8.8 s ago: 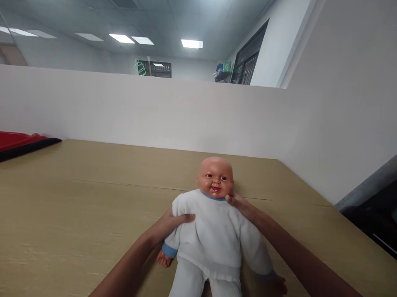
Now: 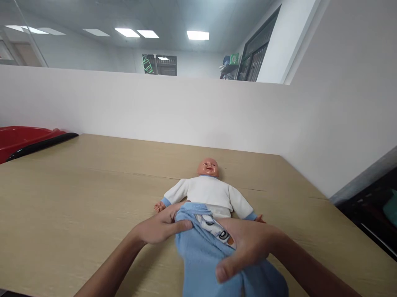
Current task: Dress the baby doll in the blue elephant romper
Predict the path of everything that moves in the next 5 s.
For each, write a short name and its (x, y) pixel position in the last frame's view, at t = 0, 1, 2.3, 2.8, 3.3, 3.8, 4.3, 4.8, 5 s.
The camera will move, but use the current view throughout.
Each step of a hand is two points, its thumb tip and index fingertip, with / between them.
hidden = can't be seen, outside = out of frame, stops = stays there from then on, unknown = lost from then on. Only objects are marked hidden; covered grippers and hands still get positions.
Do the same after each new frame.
baby doll in white outfit: (209, 204) (209, 204) (209, 204) (209, 204) (209, 204) (209, 204) (211, 186) stops
blue elephant romper: (211, 254) (206, 231) hidden hidden (199, 245) (197, 241) (201, 244) (204, 240) (204, 238)
left hand: (195, 225)/(203, 218) (192, 215)/(199, 206) unknown
right hand: (217, 284)/(193, 233) (214, 235)/(202, 230) unknown

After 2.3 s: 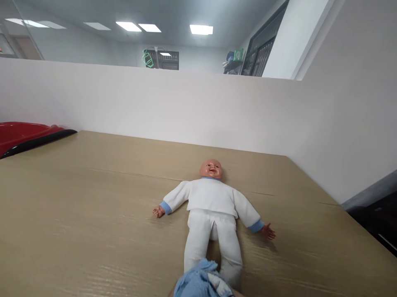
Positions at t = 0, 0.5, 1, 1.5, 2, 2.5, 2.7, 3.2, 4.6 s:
baby doll in white outfit: (212, 209) (212, 209) (212, 209) (212, 209) (215, 194) (216, 192) (215, 192) (214, 193) (213, 197)

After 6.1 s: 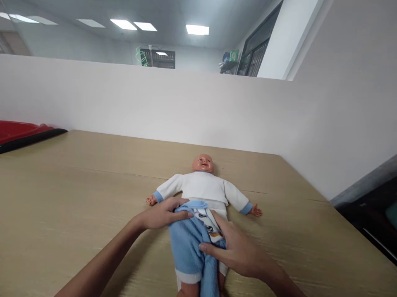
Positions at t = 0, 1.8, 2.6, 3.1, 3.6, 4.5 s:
blue elephant romper: (196, 241) (202, 244) (203, 244) (208, 254) (210, 257) (204, 238)
left hand: (196, 216)/(193, 220) (202, 230)/(199, 209) (203, 241)/(207, 212) (208, 260)/(213, 238) (208, 269)/(223, 245) (210, 239)/(214, 232)
right hand: (202, 242)/(203, 210) (221, 247)/(215, 226) (217, 227)/(212, 213) (225, 269)/(234, 269) outside/(232, 276) (222, 232)/(213, 230)

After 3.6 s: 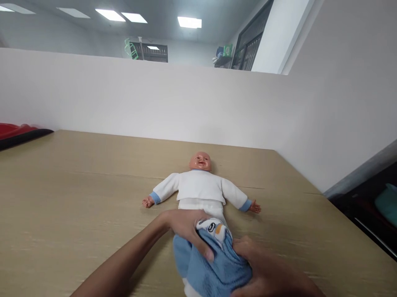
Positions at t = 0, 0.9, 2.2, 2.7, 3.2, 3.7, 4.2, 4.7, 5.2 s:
blue elephant romper: (212, 260) (205, 240) (218, 277) (226, 276) (230, 271) (231, 264) (229, 251) (227, 243) (223, 240)
left hand: (211, 275)/(225, 246) (212, 242)/(216, 233) (215, 296)/(217, 274) outside/(228, 258) (222, 282)/(231, 258) (222, 265)/(213, 255) (232, 242)/(217, 246) (227, 229)/(226, 225) (226, 228)/(229, 225)
right hand: outside/(235, 277) (224, 233)/(214, 231) unknown

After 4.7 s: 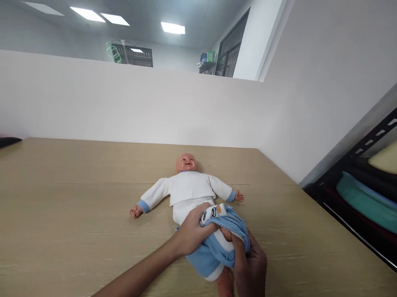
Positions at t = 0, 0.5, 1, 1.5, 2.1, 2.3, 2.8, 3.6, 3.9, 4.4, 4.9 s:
baby doll in white outfit: (191, 198) (191, 198) (192, 197) (191, 198) (191, 197) (192, 194) (188, 189) stops
blue elephant romper: (218, 238) (215, 235) (218, 236) (217, 236) (213, 230) (212, 226) (203, 221) (200, 229) (199, 232) (197, 228) (193, 223)
left hand: (218, 224)/(217, 221) (217, 223)/(220, 220) (205, 242)/(221, 223) (213, 248)/(219, 216) (217, 217)/(218, 209) (214, 208)/(212, 205) (206, 197)/(205, 195) (208, 207)/(205, 203) (210, 220)/(208, 208) (202, 221)/(200, 200) (177, 205)/(178, 207)
right hand: (231, 230)/(226, 227) (226, 223)/(221, 219) (226, 241)/(226, 228) (227, 244)/(230, 222) (228, 221)/(218, 209) (238, 231)/(214, 211) (213, 211)/(205, 199) (219, 256)/(208, 234) (218, 265)/(207, 242) (215, 203)/(209, 200) (209, 187)/(207, 192)

